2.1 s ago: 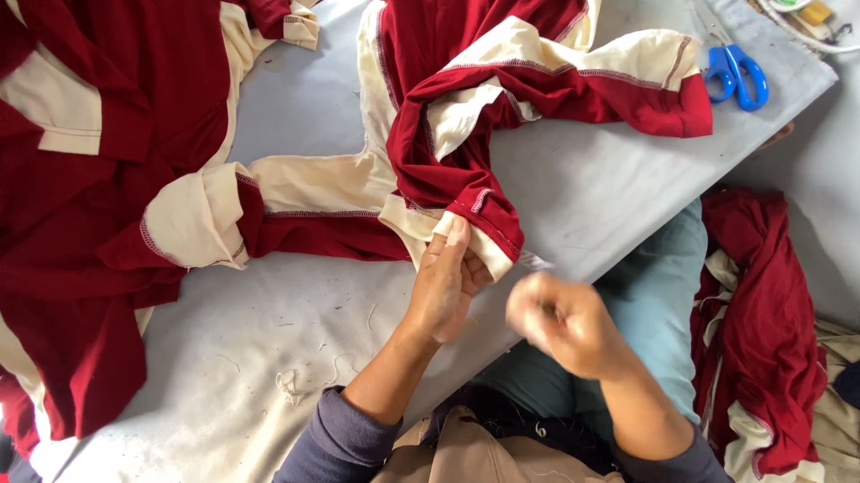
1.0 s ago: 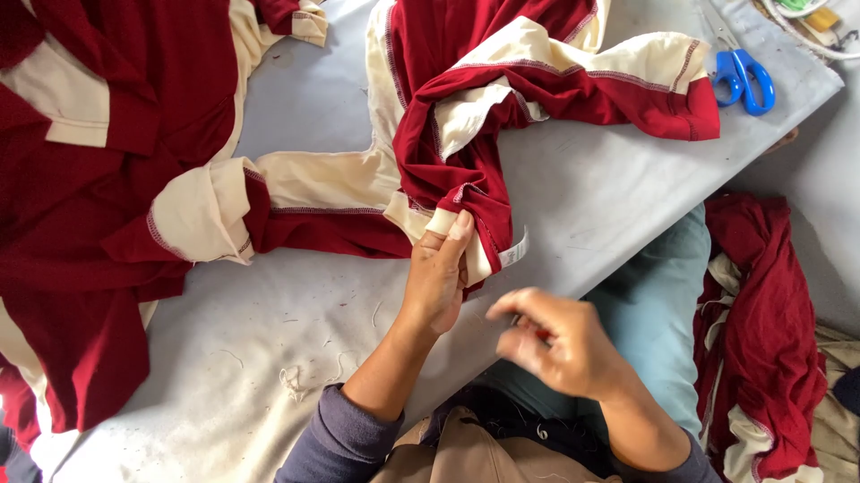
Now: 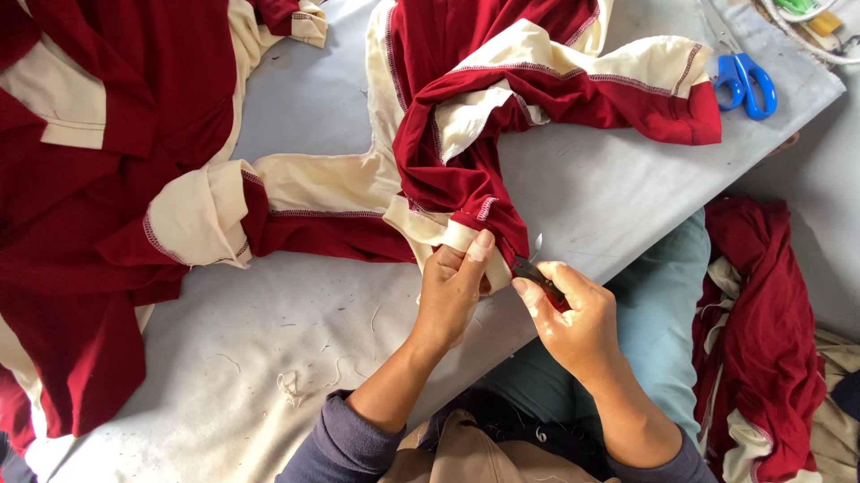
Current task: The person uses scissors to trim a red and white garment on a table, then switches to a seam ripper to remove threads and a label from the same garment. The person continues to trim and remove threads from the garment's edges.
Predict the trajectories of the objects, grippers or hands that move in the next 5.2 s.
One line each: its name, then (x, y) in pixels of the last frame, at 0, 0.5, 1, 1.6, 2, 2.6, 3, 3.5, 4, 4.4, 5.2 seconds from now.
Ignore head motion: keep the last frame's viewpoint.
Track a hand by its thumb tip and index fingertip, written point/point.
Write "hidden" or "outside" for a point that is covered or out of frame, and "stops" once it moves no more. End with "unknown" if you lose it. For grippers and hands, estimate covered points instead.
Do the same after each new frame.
red and cream long-sleeved shirt: (457, 145) (457, 148) (453, 155) (454, 155) (451, 149) (452, 161) (452, 160) (450, 155) (454, 141) stops
small black and red thread snips: (539, 279) (567, 281) (532, 316) (562, 288) (573, 277) (586, 276) (551, 333) (562, 275) (575, 206) (565, 256) (572, 268)
left hand: (485, 240)/(497, 243) (487, 239)/(503, 251) (463, 226)/(473, 222) (474, 233)/(490, 236) (487, 238)/(495, 239) (487, 231)/(508, 237) (481, 228)/(503, 233) (450, 218)/(458, 213) (449, 225)/(464, 213) (453, 223)/(471, 213) (457, 225)/(461, 218)
right hand: (520, 282)/(529, 278) (535, 281)/(545, 273) (488, 333)/(516, 325) (520, 277)/(530, 254) (540, 270)/(546, 267) (549, 264)/(558, 260) (522, 339)/(526, 338) (528, 210)/(526, 198) (541, 201)/(541, 206) (509, 244)/(524, 232) (532, 257)/(533, 255)

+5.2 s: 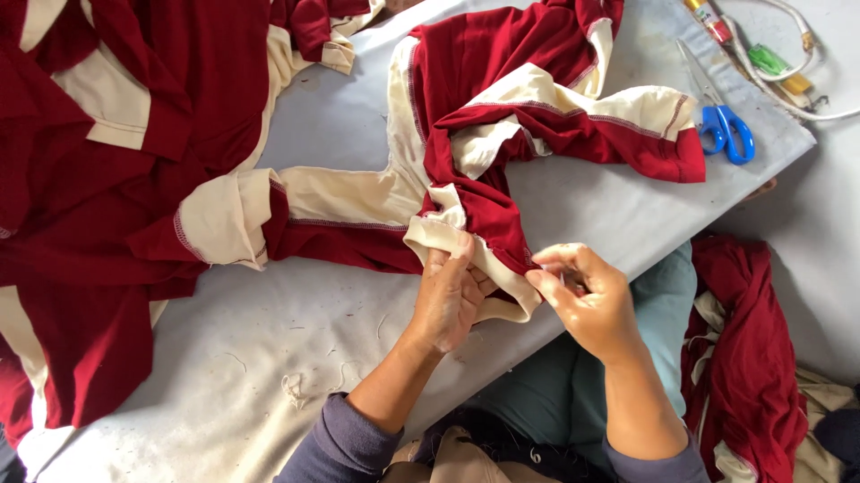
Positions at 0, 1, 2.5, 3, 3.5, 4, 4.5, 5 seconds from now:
red and cream long-sleeved shirt: (468, 164) (501, 161) (521, 169) (530, 157) (520, 165) stops
small black and red thread snips: (572, 282) (718, 207) (605, 268) (629, 273) (592, 272) (560, 255) (587, 249) (583, 276)
left hand: (467, 238)/(470, 233) (454, 248)/(472, 240) (538, 305)/(509, 343) (496, 263)/(502, 252) (455, 241)/(458, 227) (524, 295)/(520, 252) (499, 262)/(518, 250) (491, 248)/(499, 248)
right hand: (535, 270)/(536, 268) (687, 206)/(691, 215) (562, 269)/(559, 257) (578, 266)/(578, 253) (557, 265)/(552, 274) (554, 268)/(554, 237) (560, 246)/(559, 255) (539, 264)/(540, 259)

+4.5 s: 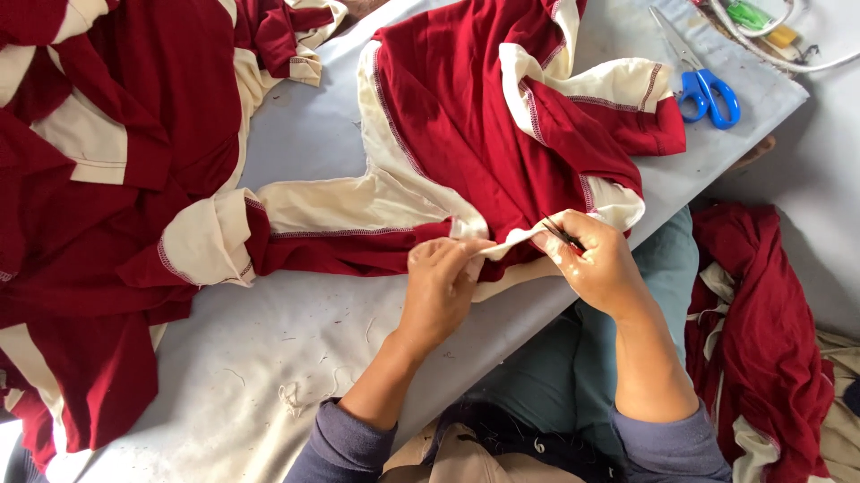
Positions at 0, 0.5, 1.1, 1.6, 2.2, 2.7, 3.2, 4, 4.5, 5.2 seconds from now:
red and cream long-sleeved shirt: (481, 154) (480, 156) (478, 154) (482, 154) (473, 164) (431, 178) (451, 177) (481, 133) (698, 280) (496, 94)
small black and red thread snips: (563, 236) (558, 263) (540, 379) (614, 248) (670, 159) outside hidden hidden hidden hidden
left hand: (476, 258)/(493, 243) (466, 245)/(477, 243) (461, 241)/(472, 252) (459, 246)/(465, 246) (457, 274)/(483, 251) (338, 230)/(339, 193) (427, 238)/(445, 222) (304, 213)/(298, 200) unknown
right hand: (536, 236)/(536, 244) (514, 256)/(515, 250) (517, 391)/(519, 397) (592, 246)/(604, 240) (641, 167)/(658, 170) outside (804, 210)/(762, 191) (626, 183)/(650, 158) unknown

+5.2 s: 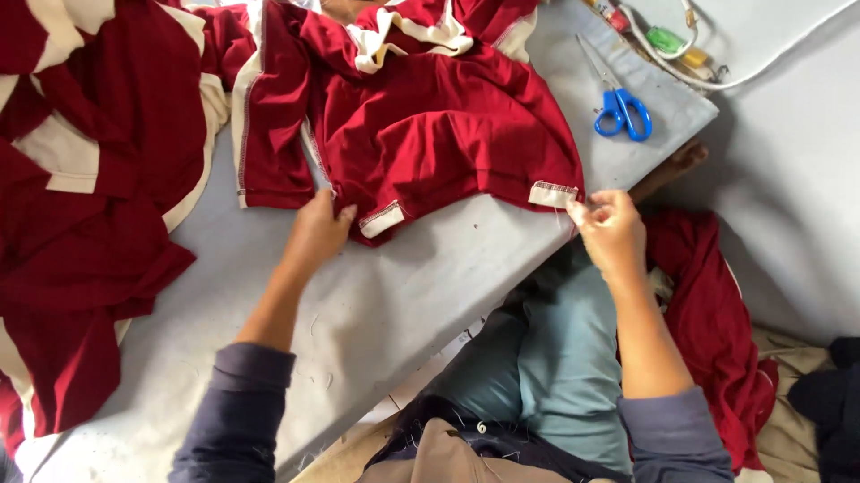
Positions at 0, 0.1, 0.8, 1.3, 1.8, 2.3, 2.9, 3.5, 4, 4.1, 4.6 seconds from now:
red and cream long-sleeved shirt: (430, 114) (428, 116) (378, 125) (374, 183) (357, 158) (336, 137) (337, 138) (336, 131) stops
small black and red thread snips: hidden hidden (489, 244) (466, 287) (461, 309) (461, 253) (467, 255) (456, 260) (466, 261) (460, 243) (438, 243)
left hand: (350, 208)/(328, 196) (319, 184)/(295, 170) (442, 251)/(458, 256) (423, 236)/(425, 232) (419, 236)/(428, 229) (411, 227)/(422, 231) (417, 231)/(431, 234) (396, 219)/(406, 222) (415, 230)/(427, 232) (412, 226)/(424, 230) (408, 223)/(421, 229)
right hand: (576, 205)/(589, 205) (563, 211)/(568, 212) (486, 252)/(493, 240) (442, 274)/(445, 279) (448, 312)/(445, 316) (445, 257)/(458, 244) (436, 253)/(450, 245) (439, 258)/(444, 252) (445, 264)/(443, 246) (451, 244)/(452, 220) (434, 248)/(432, 228)

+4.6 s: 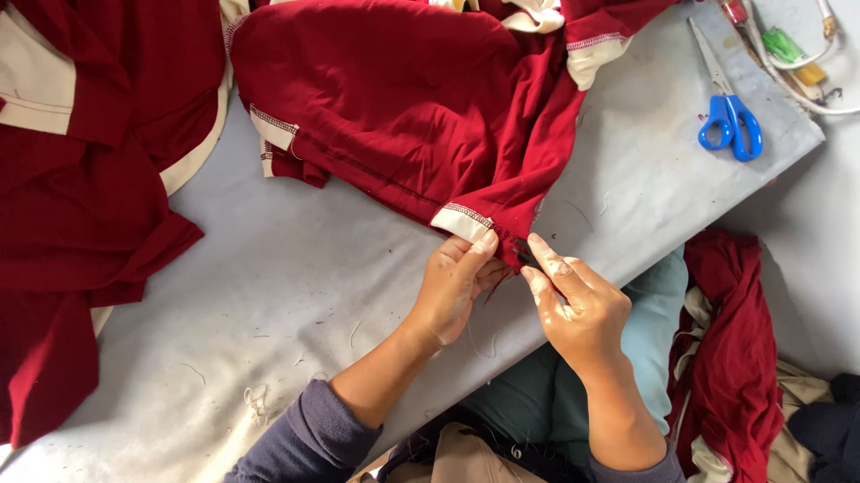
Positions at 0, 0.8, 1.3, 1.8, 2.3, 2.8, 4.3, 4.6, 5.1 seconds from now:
small black and red thread snips: (535, 263) (565, 309) (547, 316) (546, 268) (549, 280) (565, 260) (545, 278) (575, 300) (581, 330)
left hand: (499, 232)/(507, 239) (469, 217)/(486, 219) (493, 230)/(493, 229) (504, 234)/(506, 227) (507, 234)/(511, 229) (496, 234)/(500, 226) (491, 229)/(500, 235) (478, 227)/(483, 238) (470, 223)/(479, 235)
right hand: (527, 267)/(530, 244) (525, 292)/(532, 308) (512, 312)/(513, 308) (526, 265)/(545, 258) (521, 262)/(521, 264) (529, 248)/(527, 250) (526, 258)/(528, 257) (547, 292)/(547, 291) (539, 317)/(551, 337)

